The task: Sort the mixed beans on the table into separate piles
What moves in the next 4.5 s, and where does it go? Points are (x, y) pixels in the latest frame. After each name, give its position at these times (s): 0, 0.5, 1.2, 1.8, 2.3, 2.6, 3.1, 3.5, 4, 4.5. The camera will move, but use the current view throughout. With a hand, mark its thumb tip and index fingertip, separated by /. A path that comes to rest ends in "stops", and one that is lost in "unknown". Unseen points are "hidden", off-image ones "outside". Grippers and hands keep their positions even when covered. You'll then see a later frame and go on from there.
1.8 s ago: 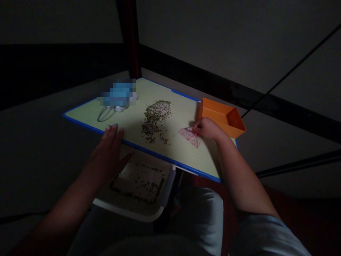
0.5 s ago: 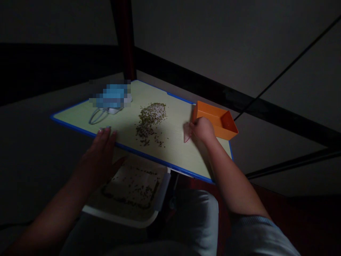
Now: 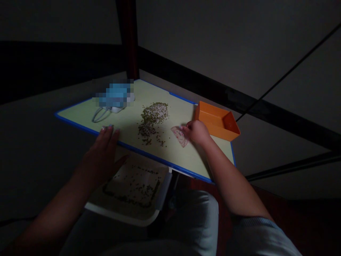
pink transparent protractor: (180, 136) (171, 135) (174, 143) (182, 144) (179, 148) (177, 150) (172, 156) (174, 153) (179, 146) (184, 142)
right hand: (180, 127)/(185, 134) (172, 127)/(175, 130) (173, 135)/(176, 139) (180, 137)/(184, 141) (176, 141)/(181, 144) (174, 143)/(180, 145) (171, 147)/(179, 150) (173, 145)/(179, 149) (179, 138)/(182, 143) (183, 134)/(187, 139)

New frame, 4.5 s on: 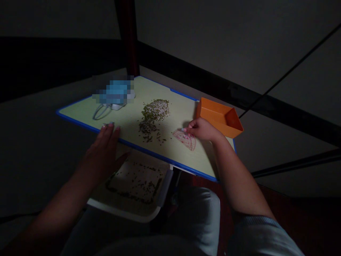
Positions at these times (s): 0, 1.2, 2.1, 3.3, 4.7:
pink transparent protractor: (185, 139) (185, 136) (185, 147) (179, 143) (185, 135)
right hand: (184, 131)/(188, 136) (184, 128)/(190, 133) (182, 140)/(189, 142) (179, 135)/(183, 140) (184, 128)/(191, 133)

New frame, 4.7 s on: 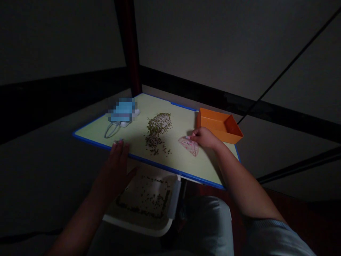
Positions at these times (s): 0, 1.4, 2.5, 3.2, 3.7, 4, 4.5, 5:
pink transparent protractor: (189, 145) (189, 153) (188, 156) (181, 143) (180, 149) (177, 148) (174, 150) (181, 148)
right hand: (188, 138)/(194, 142) (195, 147)/(199, 156) (195, 150)/(197, 158) (181, 139)/(186, 142) (179, 147)/(183, 150) (177, 148)/(180, 150) (174, 150)/(175, 152) (184, 146)/(187, 150)

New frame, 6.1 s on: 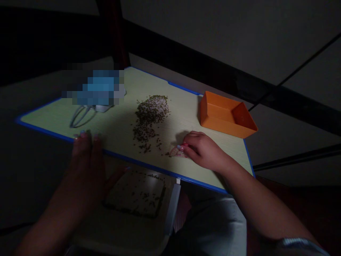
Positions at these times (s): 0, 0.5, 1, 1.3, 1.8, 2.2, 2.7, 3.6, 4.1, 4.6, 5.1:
pink transparent protractor: (178, 151) (178, 156) (177, 166) (178, 167) (181, 163) (185, 157) (183, 161) (185, 153) (182, 153) (186, 156) (183, 154)
right hand: (180, 148)/(186, 154) (180, 152)/(186, 158) (175, 159)/(184, 165) (175, 162)/(185, 168) (178, 157)/(189, 164) (183, 150)/(193, 158) (180, 153)/(191, 161) (184, 145)/(191, 153) (179, 147)/(186, 151) (181, 150)/(191, 155) (180, 146)/(188, 151)

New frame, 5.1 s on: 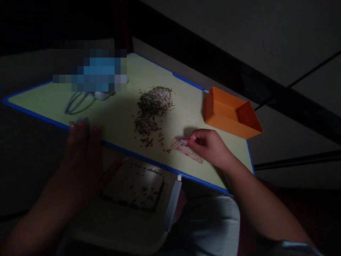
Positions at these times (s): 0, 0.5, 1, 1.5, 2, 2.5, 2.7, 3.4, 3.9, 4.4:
pink transparent protractor: (186, 150) (185, 152) (184, 153) (183, 153) (181, 155) (180, 152) (179, 154) (175, 162) (179, 154) (174, 160)
right hand: (184, 142)/(191, 148) (183, 145)/(191, 150) (180, 146)/(190, 151) (179, 146)/(189, 151) (177, 147)/(187, 153) (177, 144)/(187, 150) (175, 146)/(185, 151) (170, 155)/(183, 160) (175, 146)/(187, 154) (168, 153)/(182, 157)

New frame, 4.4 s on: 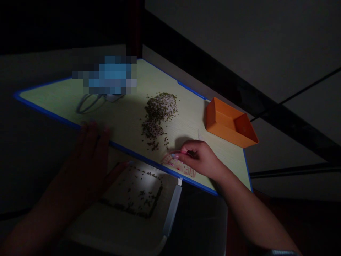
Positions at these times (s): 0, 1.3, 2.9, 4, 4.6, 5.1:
pink transparent protractor: (178, 164) (187, 149) (195, 139) (137, 117) (157, 131) (172, 141)
small cluster of mixed beans: (153, 132) (153, 132) (153, 132) (153, 132) (155, 139) (160, 147)
right hand: (174, 157)/(186, 162) (186, 140)/(192, 149) (197, 128)/(202, 140) (134, 110)/(140, 113) (152, 123)/(155, 124) (166, 135)/(174, 138)

